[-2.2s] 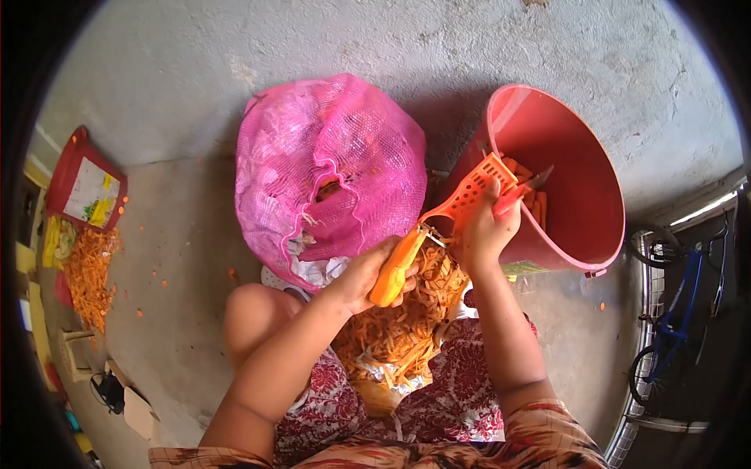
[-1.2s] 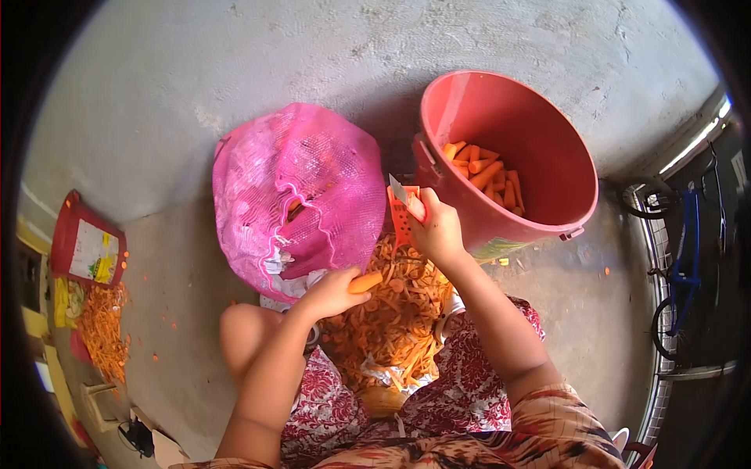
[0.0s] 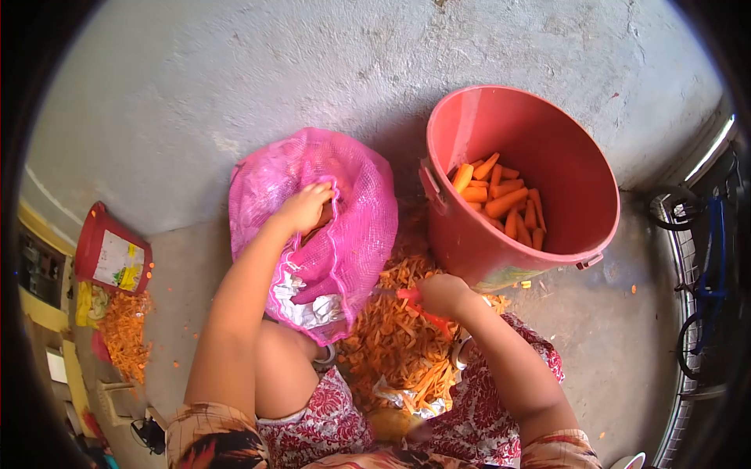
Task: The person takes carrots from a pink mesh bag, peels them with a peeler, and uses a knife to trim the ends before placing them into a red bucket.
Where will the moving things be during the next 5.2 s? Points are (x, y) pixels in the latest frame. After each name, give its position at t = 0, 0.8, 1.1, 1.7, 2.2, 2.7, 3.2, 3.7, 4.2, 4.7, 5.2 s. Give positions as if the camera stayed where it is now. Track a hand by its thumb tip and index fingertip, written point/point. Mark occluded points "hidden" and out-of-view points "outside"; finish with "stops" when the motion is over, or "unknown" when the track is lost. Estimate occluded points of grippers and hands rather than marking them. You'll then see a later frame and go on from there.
large orange carrot: hidden hidden hidden hidden (272, 289) (371, 403) (362, 428) (367, 452) (361, 435) (375, 454) (364, 455)
orange plastic peeler: (437, 320) (431, 312) (429, 314) (428, 307) (422, 311) (418, 385) (388, 435) (373, 444) (388, 436) (464, 360) (358, 450)
red-handled knife: (404, 293) (402, 290) (399, 291) (400, 280) (408, 280) (464, 343) (432, 415) (409, 424) (445, 426) (528, 353) (397, 428)
left hand: (320, 205)/(334, 193) (347, 170)/(349, 159) (351, 164)/(353, 159) (322, 153)/(321, 158) (230, 319)/(253, 298) (336, 397)/(368, 382) (350, 420)/(382, 416) (353, 426)/(383, 425) (345, 430)/(374, 429) (355, 447)/(387, 447) (344, 428)/(372, 425)
right hand: (422, 302)/(426, 301) (420, 294)/(425, 292) (414, 295)/(420, 294) (416, 290)/(422, 286) (420, 297)/(418, 292) (430, 351)/(420, 350) (392, 421)/(392, 410) (381, 427)/(384, 427) (410, 420)/(404, 425) (507, 341)/(491, 355) (363, 434)/(372, 432)

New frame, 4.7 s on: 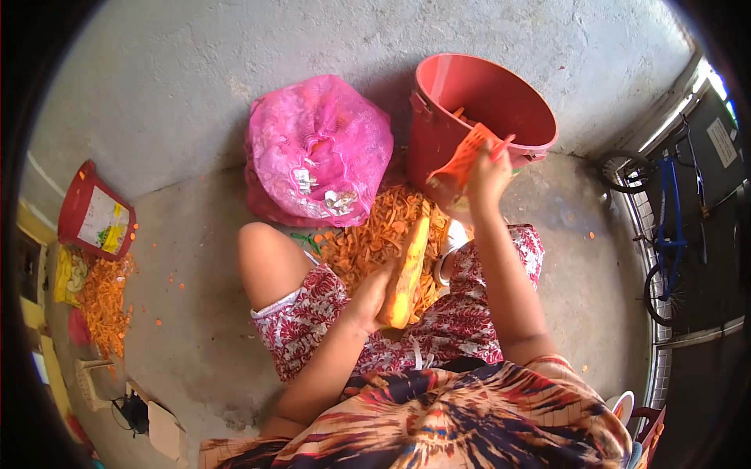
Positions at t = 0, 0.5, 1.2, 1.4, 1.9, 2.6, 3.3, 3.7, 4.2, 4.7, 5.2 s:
large orange carrot: (407, 270) (396, 278) (396, 265) (386, 263) (403, 278) (394, 279) (391, 278) (397, 276) (397, 276) (404, 281) (388, 293)
orange plastic peeler: (464, 162) (400, 240) (445, 168) (408, 223) (459, 182) (408, 223) (409, 225) (427, 205) (424, 210) (464, 165) (406, 234)
red-handled knife: (501, 148) (433, 196) (487, 143) (447, 188) (486, 171) (438, 199) (453, 196) (456, 191) (457, 191) (491, 161) (434, 223)
left hand: (391, 257)/(416, 263) (380, 241)/(402, 239) (382, 252)/(406, 259) (376, 242)/(400, 245) (386, 261)/(409, 268) (383, 247)/(406, 253) (380, 249)/(402, 253) (385, 253)/(406, 260) (383, 257)/(407, 262) (390, 261)/(413, 269) (382, 263)/(405, 269)
right hand: (487, 141)/(480, 154) (408, 205)/(411, 217) (462, 147)/(458, 159) (419, 197)/(419, 207) (472, 168)/(469, 177) (422, 197)/(427, 207) (425, 200)/(425, 210) (444, 188)/(444, 195) (421, 200)/(427, 196) (465, 160)/(476, 158) (410, 227)/(421, 215)

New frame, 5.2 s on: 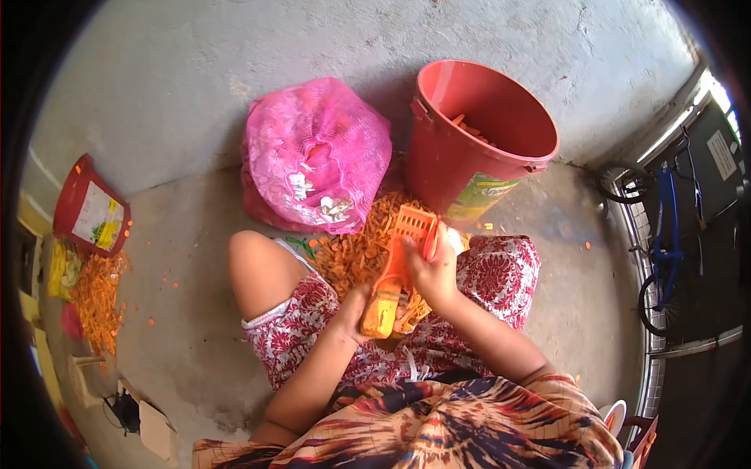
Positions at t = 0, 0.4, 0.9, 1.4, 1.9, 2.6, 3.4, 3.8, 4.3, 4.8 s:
large orange carrot: (383, 307) (383, 286) (393, 295) (385, 292) (387, 294) (387, 293) (393, 293) (397, 289) (386, 293) (391, 284)
orange plastic peeler: (404, 249) (446, 219) (434, 212) (427, 224) (401, 253) (486, 188) (416, 221) (486, 181) (395, 251) (444, 187)
red-handled knife: (432, 238) (490, 206) (469, 198) (467, 203) (439, 234) (522, 180) (446, 216) (520, 175) (436, 227) (469, 180)
left hand: (377, 277)/(401, 283) (369, 273)/(396, 279) (384, 273)/(409, 283) (370, 268)/(400, 275) (387, 254)/(407, 253) (371, 276)/(397, 286) (381, 263)/(408, 272) (382, 272)/(406, 281) (379, 251)/(400, 250) (381, 267)/(405, 273)
right hand: (407, 241)/(419, 229) (452, 211)/(461, 199) (443, 200)/(453, 201) (432, 213)/(438, 204) (402, 245)/(413, 236) (503, 170)/(498, 175) (427, 210)/(428, 213) (504, 166)/(502, 172) (404, 230)/(402, 234) (453, 174)/(454, 181)

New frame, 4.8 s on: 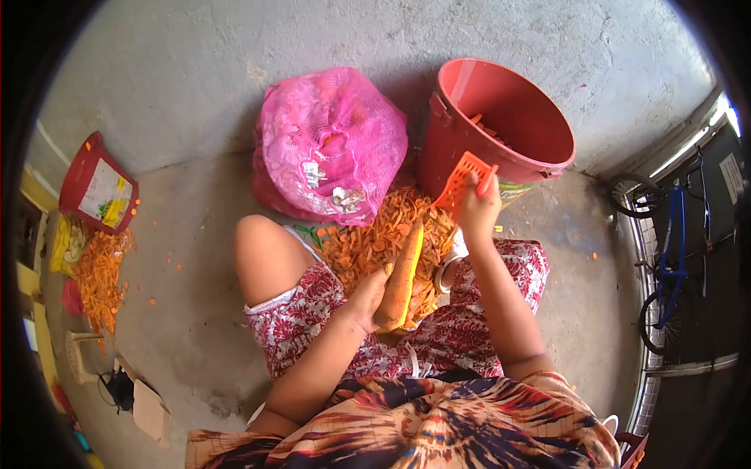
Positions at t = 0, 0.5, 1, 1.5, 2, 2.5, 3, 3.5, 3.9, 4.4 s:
large orange carrot: (400, 279) (396, 291) (396, 272) (402, 287) (392, 263) (400, 285) (389, 259) (390, 294) (393, 273) (395, 267)
orange plastic peeler: (460, 185) (408, 249) (464, 197) (411, 249) (426, 238) (413, 244) (430, 238) (400, 258) (482, 209) (448, 215)
red-handled knife: (486, 181) (450, 226) (504, 185) (443, 235) (469, 214) (447, 225) (473, 215) (429, 239) (526, 197) (491, 204)
left hand: (392, 262)/(416, 269) (388, 246)/(411, 247) (382, 257)/(403, 257) (385, 252)/(408, 260) (383, 246)/(403, 249) (392, 251)/(410, 255) (378, 245)/(400, 247) (385, 245)/(405, 247) (383, 254)/(404, 261) (382, 249)/(402, 255)
right hand: (471, 173)/(471, 179) (419, 229)/(417, 231) (475, 188)/(475, 193) (426, 231)/(427, 230) (436, 222)/(437, 220) (424, 225)/(423, 226) (440, 223)/(440, 218) (406, 238)/(408, 235) (498, 193)/(494, 195) (462, 201)/(461, 205)

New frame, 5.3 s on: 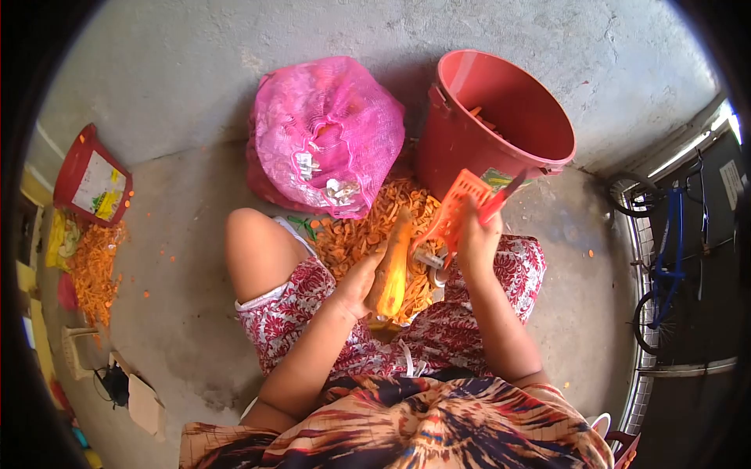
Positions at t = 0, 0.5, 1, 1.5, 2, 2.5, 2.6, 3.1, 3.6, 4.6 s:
large orange carrot: (393, 266) (366, 194) (377, 207) (394, 207) (396, 197) (398, 205) (394, 210) (405, 198) (402, 202) (399, 208)
orange plastic peeler: (453, 213) (474, 176) (449, 185) (437, 186) (438, 169) (420, 168) (413, 171) (464, 147) (475, 146) (451, 154)
red-handled knife: (500, 198) (509, 159) (469, 169) (453, 159) (465, 150) (454, 160) (449, 166) (487, 147) (501, 147) (488, 151)
left hand: (384, 250)/(402, 252) (371, 217)/(364, 178) (386, 203)/(383, 204) (396, 194)/(399, 202) (392, 184)/(406, 195) (396, 180)/(414, 186) (396, 180)/(412, 185) (399, 184)/(417, 201) (393, 187)/(412, 210) (391, 192)/(406, 217)
right hand: (468, 197)/(466, 203) (486, 158)/(486, 162) (456, 169)/(459, 174) (434, 175)/(433, 173) (442, 155)/(441, 155) (421, 160)/(430, 152) (413, 166)/(426, 157) (470, 135)/(480, 140) (482, 139)/(488, 137) (459, 142)/(464, 141)

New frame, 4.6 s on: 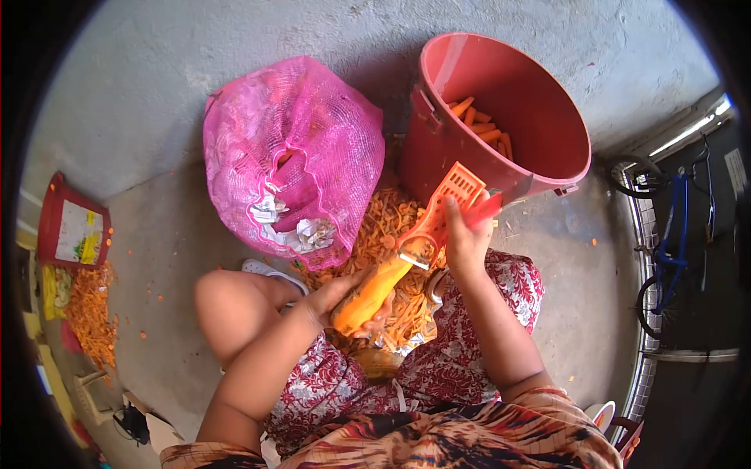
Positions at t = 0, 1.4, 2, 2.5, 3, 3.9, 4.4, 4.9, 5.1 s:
large orange carrot: (378, 286) (361, 245) (372, 258) (366, 282) (385, 276) (377, 262) (378, 269) (375, 247) (379, 243)
orange plastic peeler: (444, 210) (379, 246) (397, 230) (379, 247) (463, 187) (451, 192) (422, 194) (418, 208) (398, 226)
red-handled knife: (495, 204) (419, 233) (446, 213) (422, 238) (511, 177) (499, 181) (457, 197) (460, 198) (444, 211)
left hand: (367, 263)/(388, 297) (355, 234)/(382, 236) (364, 242)/(387, 250) (368, 244)/(388, 246) (375, 256)/(395, 272) (365, 250)/(386, 264) (371, 258)/(389, 266) (379, 278)/(388, 246) (377, 291)/(391, 255)
right hand: (454, 193)/(461, 188) (375, 240)/(390, 219) (399, 220)/(408, 206) (378, 242)/(390, 221) (472, 174)/(479, 169) (456, 180)/(466, 178) (425, 195)/(437, 186) (423, 198)/(431, 192) (400, 215)/(409, 201)

